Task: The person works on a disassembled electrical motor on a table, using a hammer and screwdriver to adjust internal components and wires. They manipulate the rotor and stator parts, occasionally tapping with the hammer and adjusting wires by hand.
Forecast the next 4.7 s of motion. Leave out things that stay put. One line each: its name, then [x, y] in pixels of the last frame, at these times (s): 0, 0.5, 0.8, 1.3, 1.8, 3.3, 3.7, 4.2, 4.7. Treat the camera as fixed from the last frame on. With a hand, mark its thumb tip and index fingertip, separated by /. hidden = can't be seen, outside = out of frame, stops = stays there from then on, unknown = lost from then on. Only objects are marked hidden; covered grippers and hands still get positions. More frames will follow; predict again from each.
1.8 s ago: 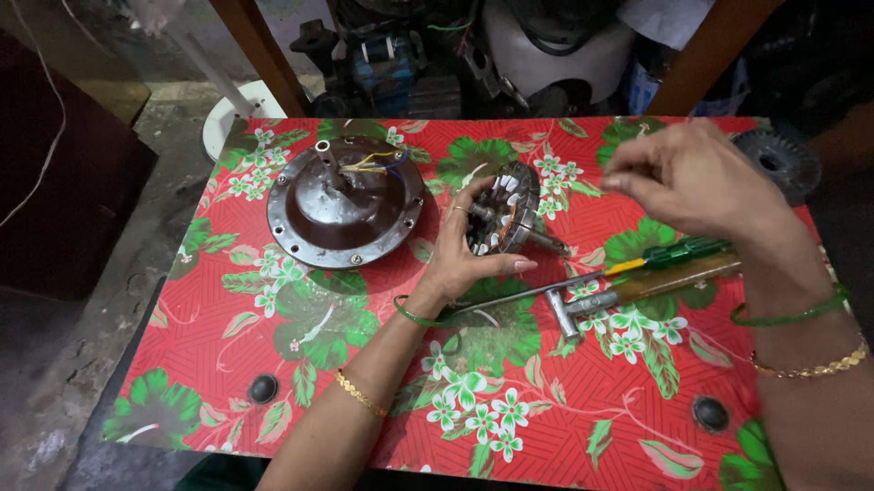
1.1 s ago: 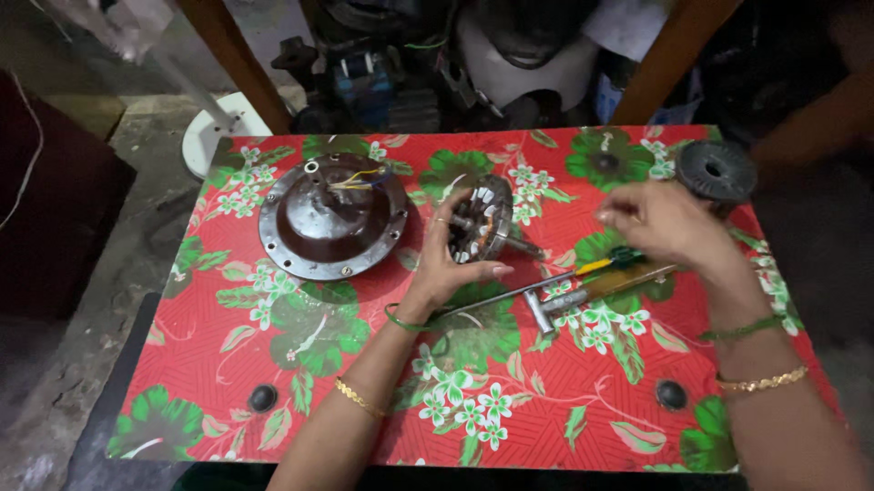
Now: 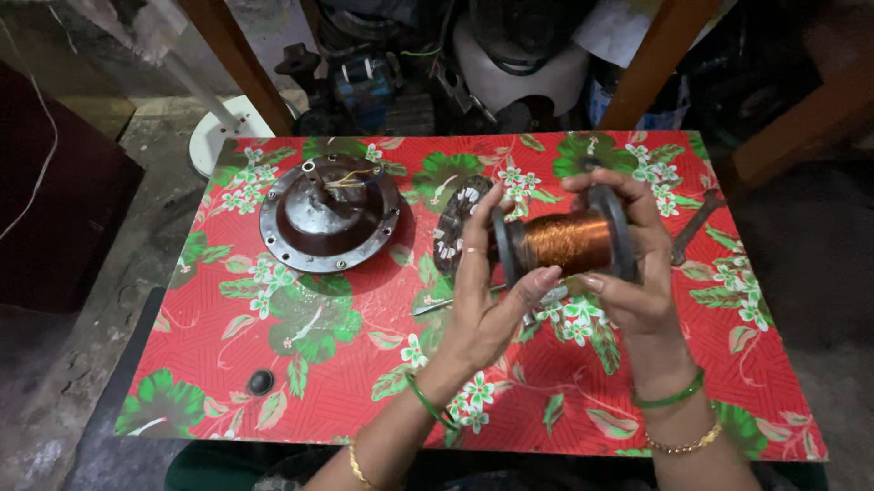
black spool of copper wire: [565, 243] [514, 261] [497, 261] [548, 298] [536, 324] [513, 319] [518, 331] [500, 300] [465, 249]
left hand: [546, 276]/[495, 193] [433, 249]/[484, 234] [424, 246]/[481, 242] [553, 319]/[517, 233] [510, 314]/[518, 241] [508, 340]/[504, 253] [520, 351]/[517, 261] [463, 289]/[479, 226] [443, 249]/[406, 199]
right hand: [588, 282]/[599, 177] [569, 250]/[561, 248] [597, 233]/[594, 241] [593, 259]/[591, 253] [580, 246]/[573, 245] [579, 298]/[564, 292] [591, 274]/[583, 266] [528, 259]/[523, 263] [520, 339]/[509, 334]

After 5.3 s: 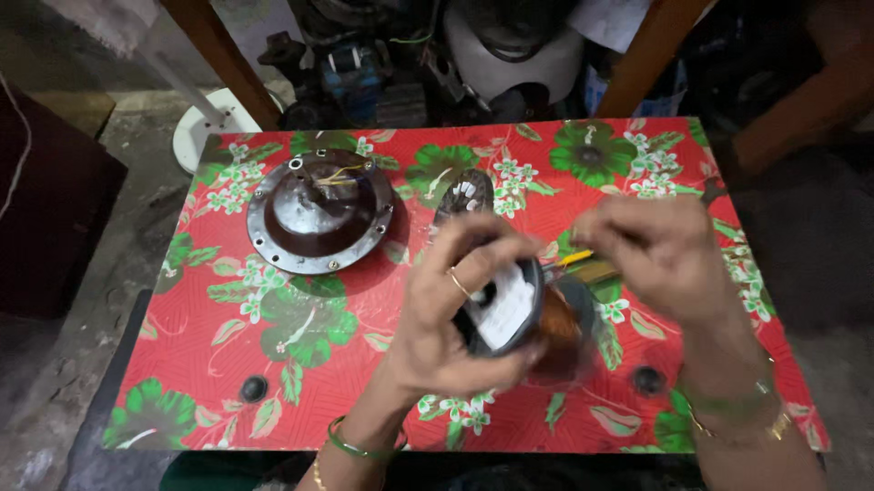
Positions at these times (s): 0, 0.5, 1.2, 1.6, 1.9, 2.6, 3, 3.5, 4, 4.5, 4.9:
black spool of copper wire: [530, 316] [529, 338] [506, 277] [474, 347] [458, 378] [436, 368] [505, 381] [469, 346] [524, 377] [389, 307] [377, 292]
hammer with wooden handle: [590, 273] [590, 273] [590, 273] [590, 273] [598, 296] [632, 289] [642, 291] [622, 298] [619, 286] [601, 266] [623, 264]
left hand: [522, 328]/[517, 236] [522, 353]/[523, 256] [537, 303]/[522, 225] [436, 305]/[495, 271] [420, 337]/[495, 316] [394, 332]/[468, 303] [463, 347]/[527, 322] [418, 315]/[490, 277] [512, 364]/[525, 314] [412, 343]/[432, 271] [476, 286]/[449, 241]
right hand: [583, 257]/[567, 253] [578, 238]/[569, 238] [555, 287]/[556, 285] [568, 276]/[558, 264] [601, 310]/[598, 289] [635, 312]/[634, 296] [628, 295]/[619, 304] [604, 329]/[617, 317] [604, 317]/[620, 293] [597, 286]/[610, 266] [608, 286]/[620, 263]

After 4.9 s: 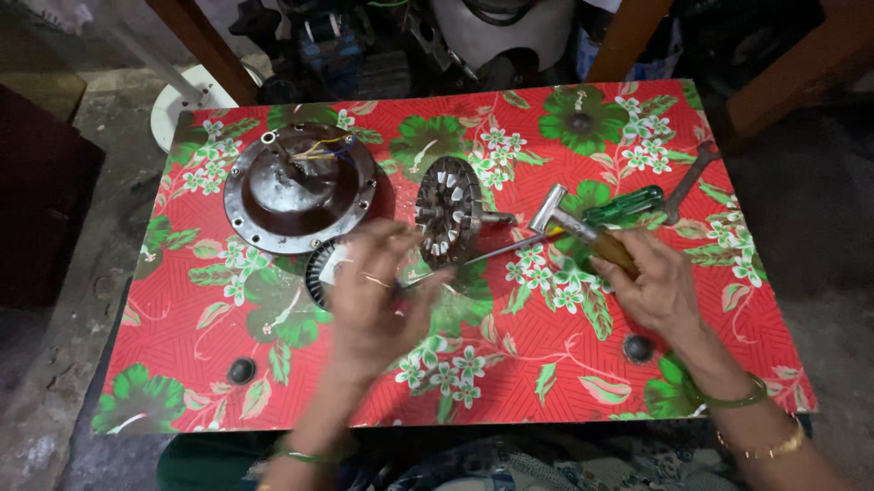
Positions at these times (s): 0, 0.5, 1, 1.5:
hammer with wooden handle: [601, 244] [581, 271] [579, 269] [590, 262]
left hand: [453, 271]/[420, 225] [535, 256]/[535, 247] [534, 257]/[529, 251] [520, 256]/[516, 253]
right hand: [597, 263]/[608, 240] [574, 291]/[585, 276] [574, 289]/[586, 274] [581, 285]/[600, 264]

